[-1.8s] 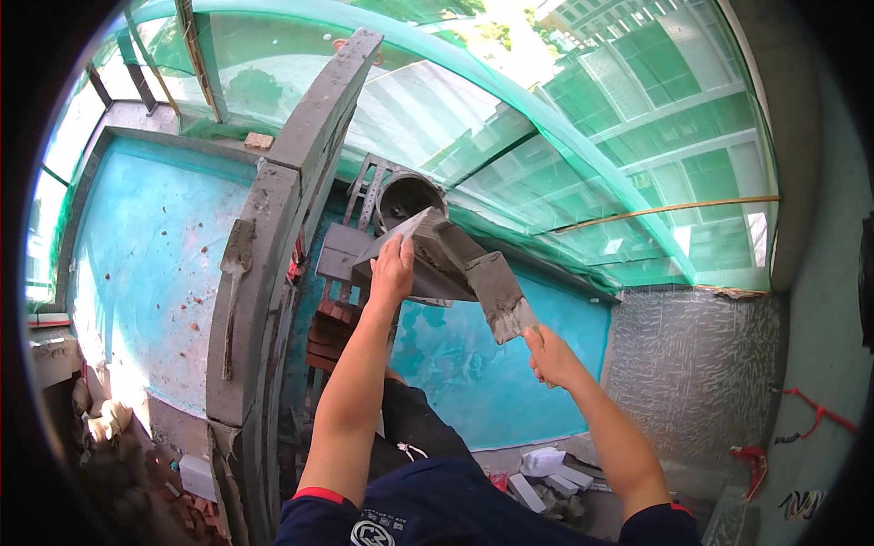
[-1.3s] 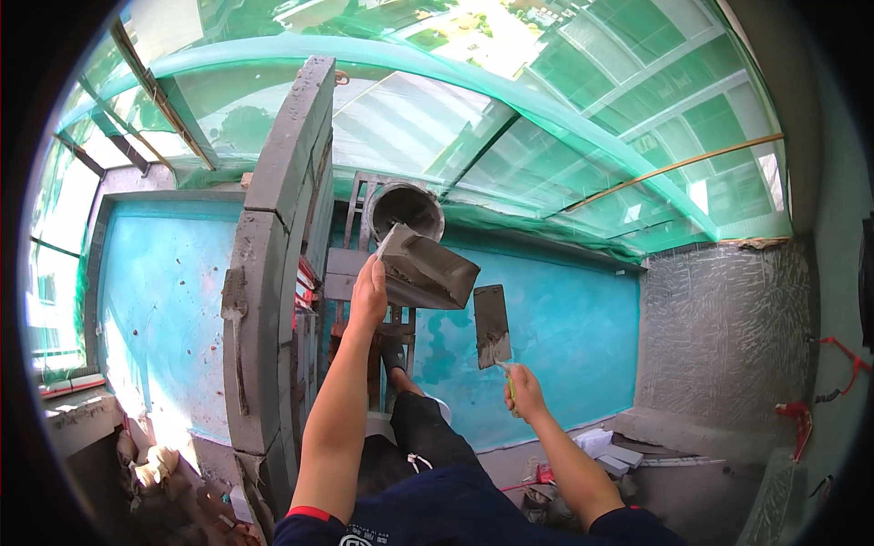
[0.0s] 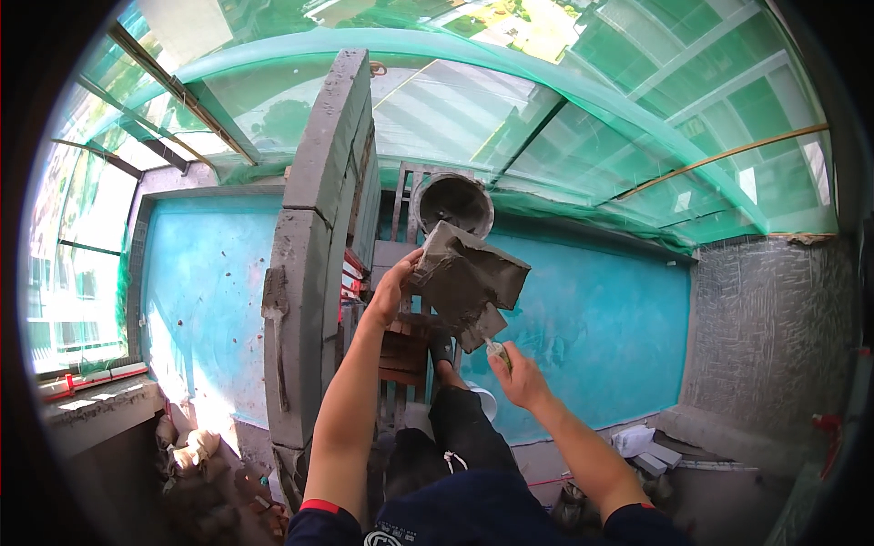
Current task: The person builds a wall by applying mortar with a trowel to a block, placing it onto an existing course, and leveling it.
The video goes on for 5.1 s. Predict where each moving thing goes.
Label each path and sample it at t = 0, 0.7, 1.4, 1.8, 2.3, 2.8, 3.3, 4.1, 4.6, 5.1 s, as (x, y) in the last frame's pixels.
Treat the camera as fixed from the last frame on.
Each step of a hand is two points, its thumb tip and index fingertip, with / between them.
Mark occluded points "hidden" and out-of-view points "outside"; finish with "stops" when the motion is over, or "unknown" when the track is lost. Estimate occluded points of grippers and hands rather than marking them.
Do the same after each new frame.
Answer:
long grey concrete block with mortar: (464, 274) (450, 267) (458, 263) (447, 263) (447, 263) (447, 263) (456, 274) (475, 275) (415, 318) (337, 480)
trowel with yellow-green handle: (485, 332) (477, 279) (518, 199) (500, 199) (418, 307) (503, 193) (458, 216) (458, 216) (458, 216) hidden
left hand: (408, 266)/(422, 252) (441, 288)/(422, 255) (440, 295)/(416, 266) (446, 320)/(420, 299) (440, 359)/(419, 341) (454, 361)/(440, 348) (415, 292)/(410, 284) (432, 244)/(440, 247) (372, 309)/(385, 297) (347, 455)/(346, 434)
right hand: (492, 359)/(502, 356) (487, 302)/(507, 316) (536, 186)/(532, 209) (534, 206)/(528, 221) (447, 353)/(449, 353) (522, 199)/(521, 212) (503, 264)/(509, 269) (486, 314)/(491, 313) (467, 298)/(469, 282) (411, 448)/(334, 434)

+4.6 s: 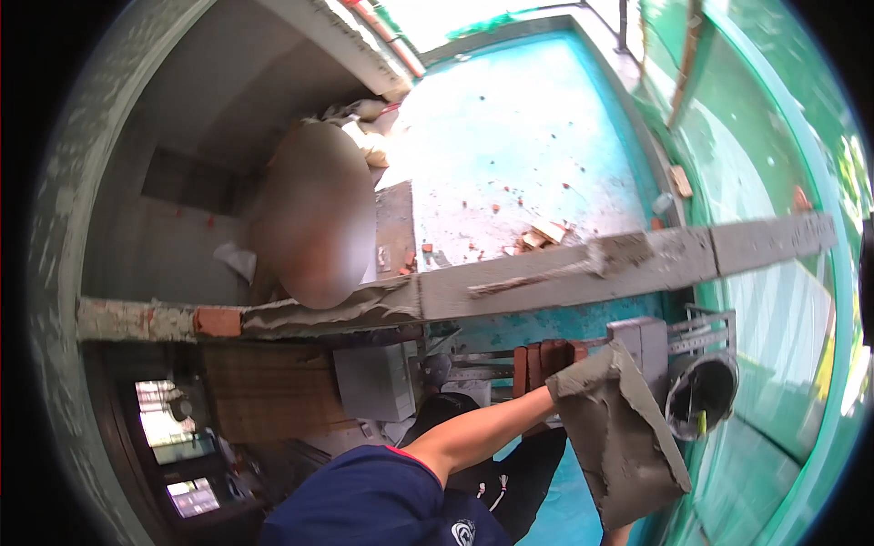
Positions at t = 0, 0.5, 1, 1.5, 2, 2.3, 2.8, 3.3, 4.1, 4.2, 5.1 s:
long grey concrete block with mortar: (617, 430) (402, 381) (246, 311) (242, 307) (254, 304) (262, 304) (257, 312) (231, 313) (244, 308) (244, 308) (256, 308)
metal brick cleaver: (580, 265) (580, 265) (580, 265) (580, 265) (580, 265) (580, 265) (580, 265) (580, 265) (580, 265) (572, 274) (412, 380)
left hand: (616, 368)/(629, 377) (432, 368)/(459, 364) (275, 328)/(292, 310) (252, 323)/(276, 313) (268, 322)/(286, 310) (279, 322)/(295, 310) (273, 322)/(278, 314) (221, 309)/(212, 293) (299, 404)/(299, 404) (299, 416)/(298, 415) (275, 318)/(271, 274)
right hand: (637, 472)/(648, 460) (481, 496)/(491, 428) (261, 353)/(228, 295) (259, 321)/(235, 290) (264, 319)/(241, 292) (265, 320)/(243, 294) (261, 320)/(239, 297) (258, 274)/(271, 258) (600, 266)/(599, 284) (589, 256)/(590, 277) (472, 408)/(482, 413)

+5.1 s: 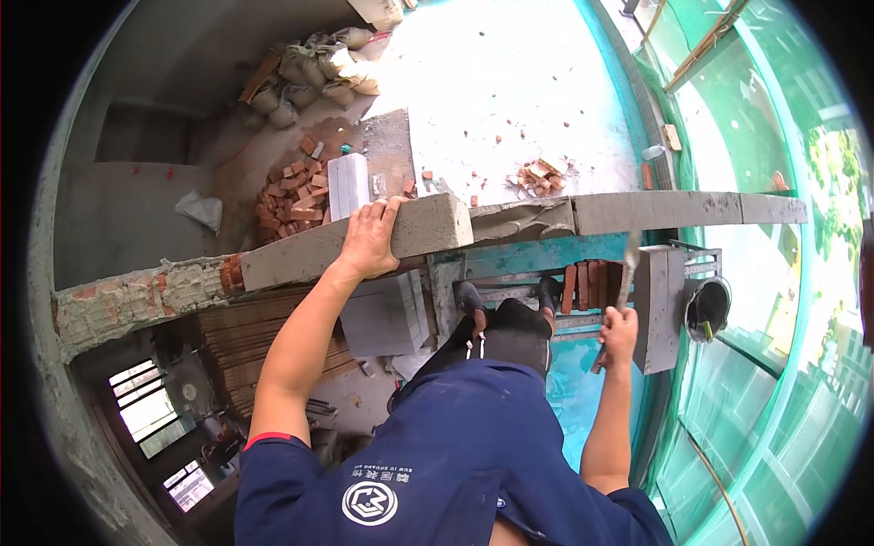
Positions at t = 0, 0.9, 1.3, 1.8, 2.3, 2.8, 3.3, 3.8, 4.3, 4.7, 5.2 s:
long grey concrete block with mortar: (366, 240) (360, 248) (363, 246) (357, 248) (358, 248) (347, 253) stops
metal brick cleaver: (625, 280) (524, 243) (508, 242) (529, 244) (501, 250) (454, 255) (269, 298) (262, 302) (251, 301) (317, 280) (301, 280)
left hand: (395, 249)/(400, 197) (392, 255)/(399, 205) (389, 258)/(397, 205) (388, 254)/(397, 206) (393, 257)/(400, 206) (321, 246)/(287, 248) (325, 240)/(291, 247) unknown
right hand: (611, 307)/(616, 311) (526, 288)/(514, 306) (488, 293)/(482, 312) (535, 288)/(528, 309) (501, 290)/(495, 311) (540, 280)/(544, 304) (486, 275)/(495, 289) (439, 266)/(465, 274) (459, 244)/(483, 261) (502, 247)/(528, 263) (503, 250)/(528, 262)

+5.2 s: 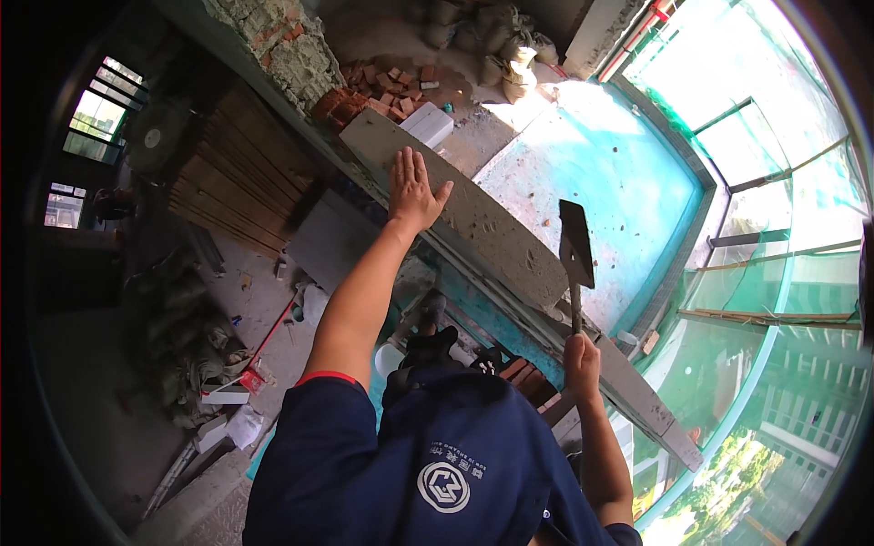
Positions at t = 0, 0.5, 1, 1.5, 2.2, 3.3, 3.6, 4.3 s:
metal brick cleaver: (576, 266) (561, 251) (477, 84) (419, 153) (581, 214) (547, 241) (533, 252) (529, 264)
right hand: (572, 334)/(569, 352) (577, 323)/(572, 341) (502, 180)/(504, 196) (467, 179)/(479, 189) (568, 293)/(569, 312) (549, 327)/(541, 345) (548, 321)/(542, 345) (547, 328)/(545, 355)

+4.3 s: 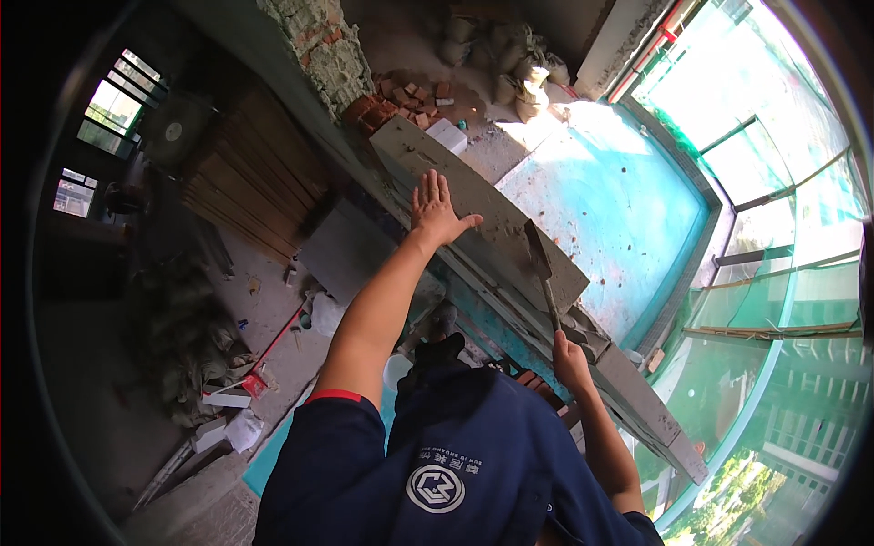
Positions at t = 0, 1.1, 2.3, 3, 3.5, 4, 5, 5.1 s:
metal brick cleaver: (542, 270) (518, 308) (413, 225) (647, 381) (603, 372) (622, 348) (485, 209) (482, 209)
right hand: (560, 332)/(557, 358) (542, 335)/(554, 348) (448, 280)/(469, 288) (589, 417)/(571, 423) (575, 402)/(554, 416) (609, 366)/(594, 379) (517, 263)/(523, 262) (519, 254)/(523, 251)

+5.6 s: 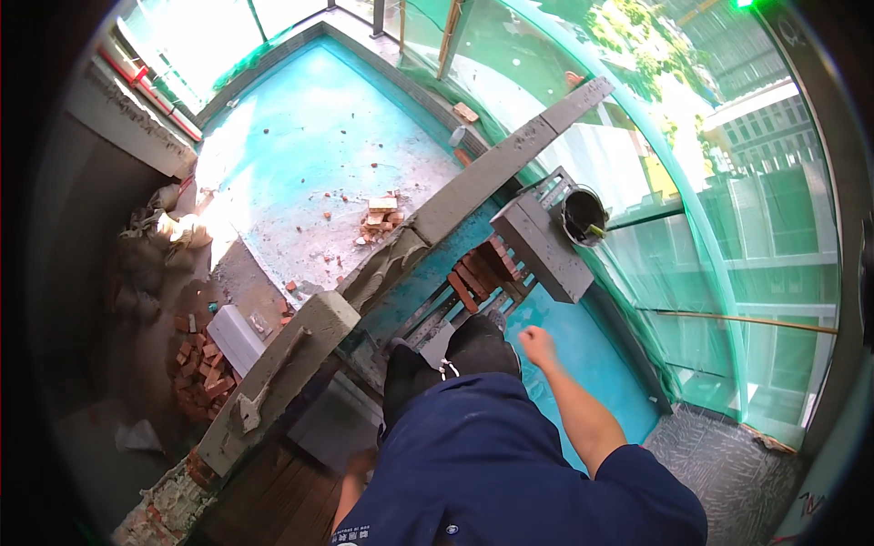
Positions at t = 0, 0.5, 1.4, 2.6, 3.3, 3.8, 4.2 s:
left hand: (381, 447)/(380, 449) (406, 376)/(408, 385) (512, 366)/(512, 372) (526, 373)/(525, 380) (505, 351)/(482, 363) (505, 349)/(486, 361) (514, 326)/(489, 332)
right hand: (530, 339)/(531, 341) (595, 336)/(594, 341) (622, 297)/(621, 300) (610, 260)/(613, 262) (588, 237)/(588, 244) (596, 242)/(603, 249) (589, 241)/(590, 251)

